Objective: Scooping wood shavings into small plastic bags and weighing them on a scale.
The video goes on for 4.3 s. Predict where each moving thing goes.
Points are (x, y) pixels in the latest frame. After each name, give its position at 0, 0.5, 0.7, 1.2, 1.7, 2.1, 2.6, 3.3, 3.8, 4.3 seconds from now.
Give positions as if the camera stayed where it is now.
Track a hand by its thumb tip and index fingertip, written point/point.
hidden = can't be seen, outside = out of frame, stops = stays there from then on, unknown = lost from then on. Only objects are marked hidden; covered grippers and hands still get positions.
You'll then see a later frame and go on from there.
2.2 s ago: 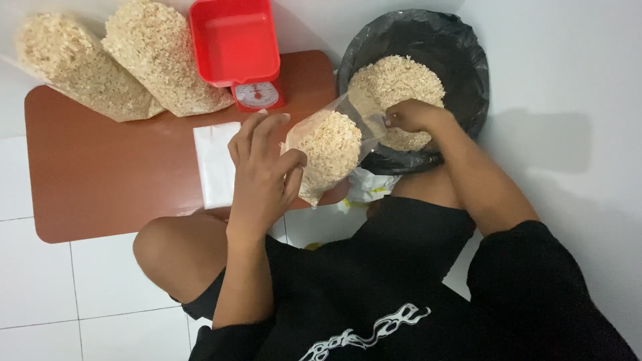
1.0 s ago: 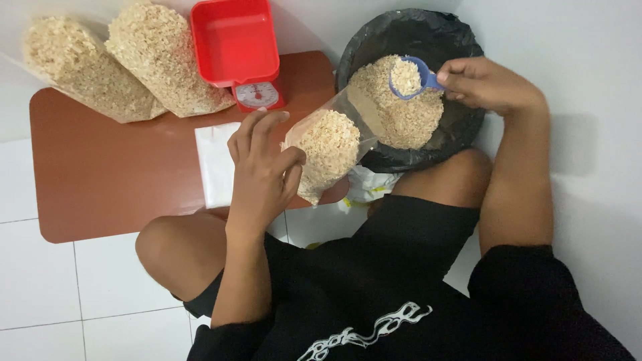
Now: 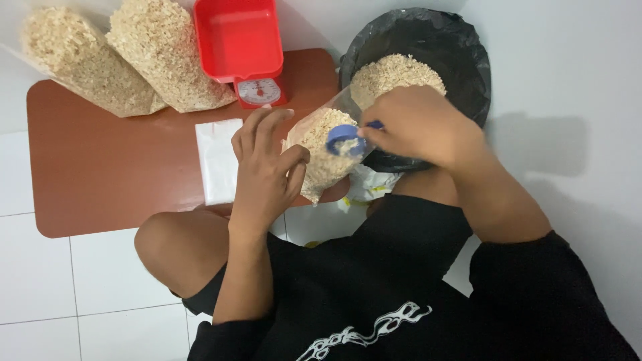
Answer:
blue plastic scoop: (353, 137) (390, 108) (440, 73) (419, 98) (398, 117) (405, 100) (421, 76) (350, 111) (354, 118) (375, 109)
right hand: (370, 127)/(372, 133) (412, 106)/(409, 101) (462, 74)/(454, 75) (437, 98)/(437, 100) (413, 113)/(411, 114) (421, 103)/(418, 109) (440, 76)/(438, 88) (373, 115)/(373, 105) (376, 118)/(378, 114) (402, 110)/(399, 112)

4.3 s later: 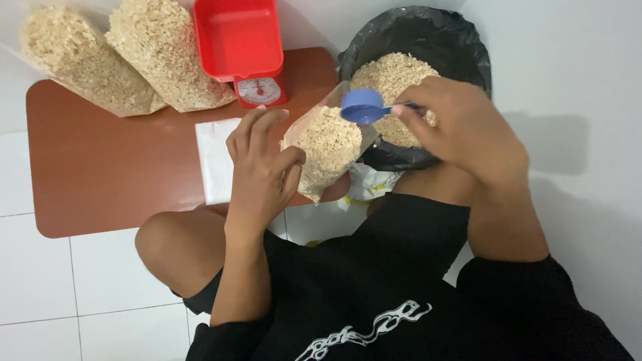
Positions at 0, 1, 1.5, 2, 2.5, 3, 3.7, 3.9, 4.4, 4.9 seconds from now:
blue plastic scoop: (374, 107) (390, 97) (390, 101) (398, 100) (395, 89) (324, 140) (328, 140) (322, 137) (322, 131) (318, 121)
small clear bag of wood shavings: (328, 143) (330, 142) (335, 142) (334, 145) (331, 146) (319, 154) stops
left hand: (295, 151)/(301, 165) (295, 151)/(299, 165) (295, 154)/(300, 165) (299, 155)/(304, 167) (305, 162)/(301, 166) (291, 157)/(296, 168) (291, 153)/(289, 164) (292, 152)/(291, 160) (287, 162)/(295, 165) (281, 163)/(292, 165)
right hand: (401, 108)/(398, 111) (405, 101)/(407, 101) (407, 103)/(403, 108) (415, 98)/(416, 108) (424, 82)/(420, 92) (350, 131)/(356, 137) (348, 135)/(363, 140) (343, 131)/(358, 135) (351, 125)/(350, 122) (347, 119)/(345, 115)

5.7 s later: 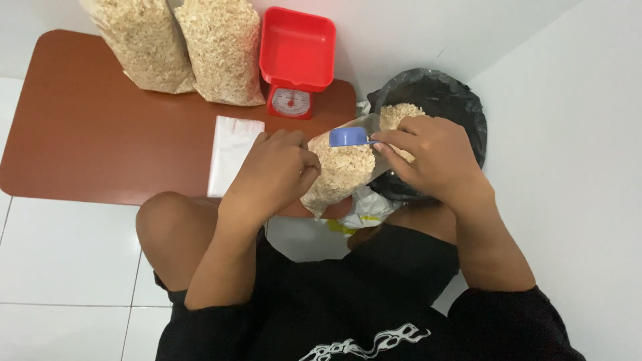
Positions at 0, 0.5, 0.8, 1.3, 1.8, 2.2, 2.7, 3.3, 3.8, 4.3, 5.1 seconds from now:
blue plastic scoop: (355, 137) (395, 128) (431, 112) (410, 136) (389, 139) (399, 142) (394, 145) (403, 133) (388, 144) (397, 135) (421, 120)
small clear bag of wood shavings: (341, 166) (349, 164) (355, 158) (350, 157) (350, 156) stops
left hand: (313, 168)/(316, 169) (313, 170)/(316, 175) (313, 171)/(315, 177) (305, 173)/(308, 178) (303, 172)/(308, 179) (302, 171)/(307, 178) (301, 172)/(305, 180) (301, 170)/(306, 178) (299, 172)/(304, 180) (301, 170)/(306, 179) (306, 169)/(311, 171)
right hand: (380, 144)/(380, 143) (423, 135)/(416, 132) (450, 123)/(445, 121) (425, 140)/(426, 144) (401, 143)/(399, 149) (416, 149)/(410, 154) (412, 149)/(406, 154) (423, 139)/(416, 145) (396, 149)/(393, 154) (416, 142)/(409, 147) (444, 124)/(436, 131)

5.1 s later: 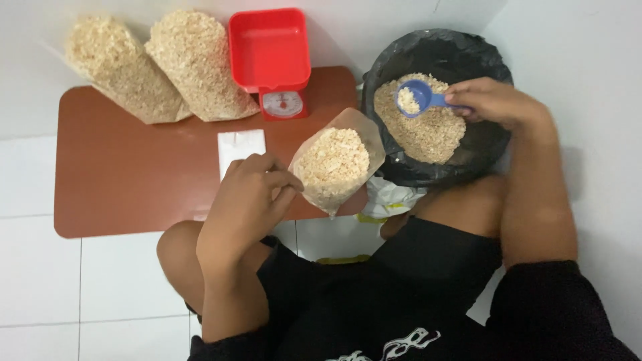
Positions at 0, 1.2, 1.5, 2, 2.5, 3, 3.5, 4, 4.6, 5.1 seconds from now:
blue plastic scoop: (423, 98) (346, 145) (339, 146) (331, 142) (344, 135) (434, 99) (420, 104) (423, 125) (422, 118) (424, 114)
right hand: (451, 98)/(444, 107) (375, 139)/(371, 134) (369, 144)/(371, 143) (356, 139)/(362, 141) (379, 136)/(368, 130) (467, 97)/(458, 96) (437, 116)/(436, 114) (445, 127)/(438, 133) (445, 119)/(439, 125) (448, 114)/(440, 122)

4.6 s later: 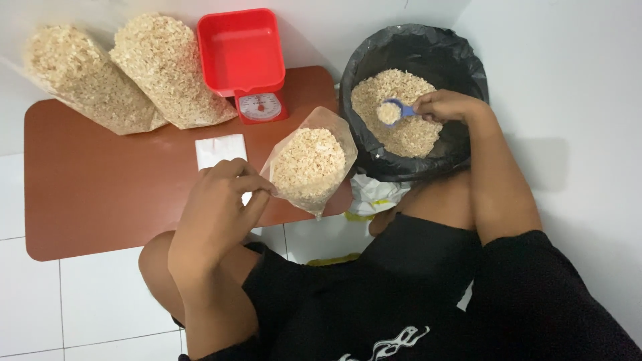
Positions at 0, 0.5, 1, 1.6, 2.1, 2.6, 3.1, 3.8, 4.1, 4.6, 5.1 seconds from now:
blue plastic scoop: (397, 111) (399, 107) (400, 104) (406, 98) (407, 88) (332, 133) (313, 139) (304, 147) (323, 136) (307, 156) (306, 154)
right hand: (420, 111)/(415, 117) (423, 106)/(415, 114) (422, 101)/(419, 109) (428, 96)/(421, 101) (434, 78)/(425, 86) (360, 124)/(359, 125) (342, 138)/(337, 128) (328, 142)/(332, 137) (359, 135)/(352, 125) (331, 149)/(334, 147) (335, 146)/(336, 146)

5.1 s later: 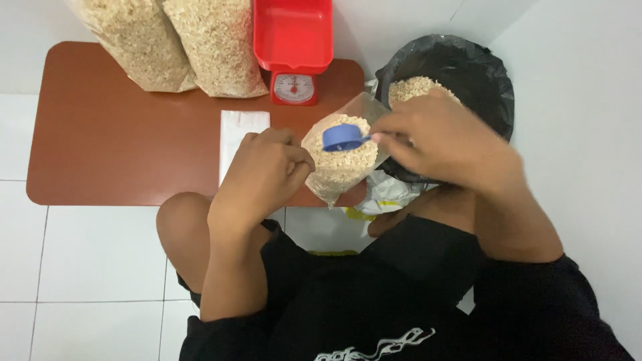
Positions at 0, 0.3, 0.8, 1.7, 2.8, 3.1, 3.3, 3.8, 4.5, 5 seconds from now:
blue plastic scoop: (349, 137) (357, 130) (364, 114) (426, 107) (426, 110) (442, 105) (410, 111) (360, 128) (384, 111) (427, 140)
right hand: (382, 135)/(379, 136) (384, 128)/(386, 129) (393, 116)/(391, 112) (440, 116)/(442, 115) (449, 109)/(451, 119) (475, 100)/(461, 112) (446, 102)/(437, 106) (393, 136)/(383, 122) (427, 125)/(416, 111) (445, 144)/(451, 141)

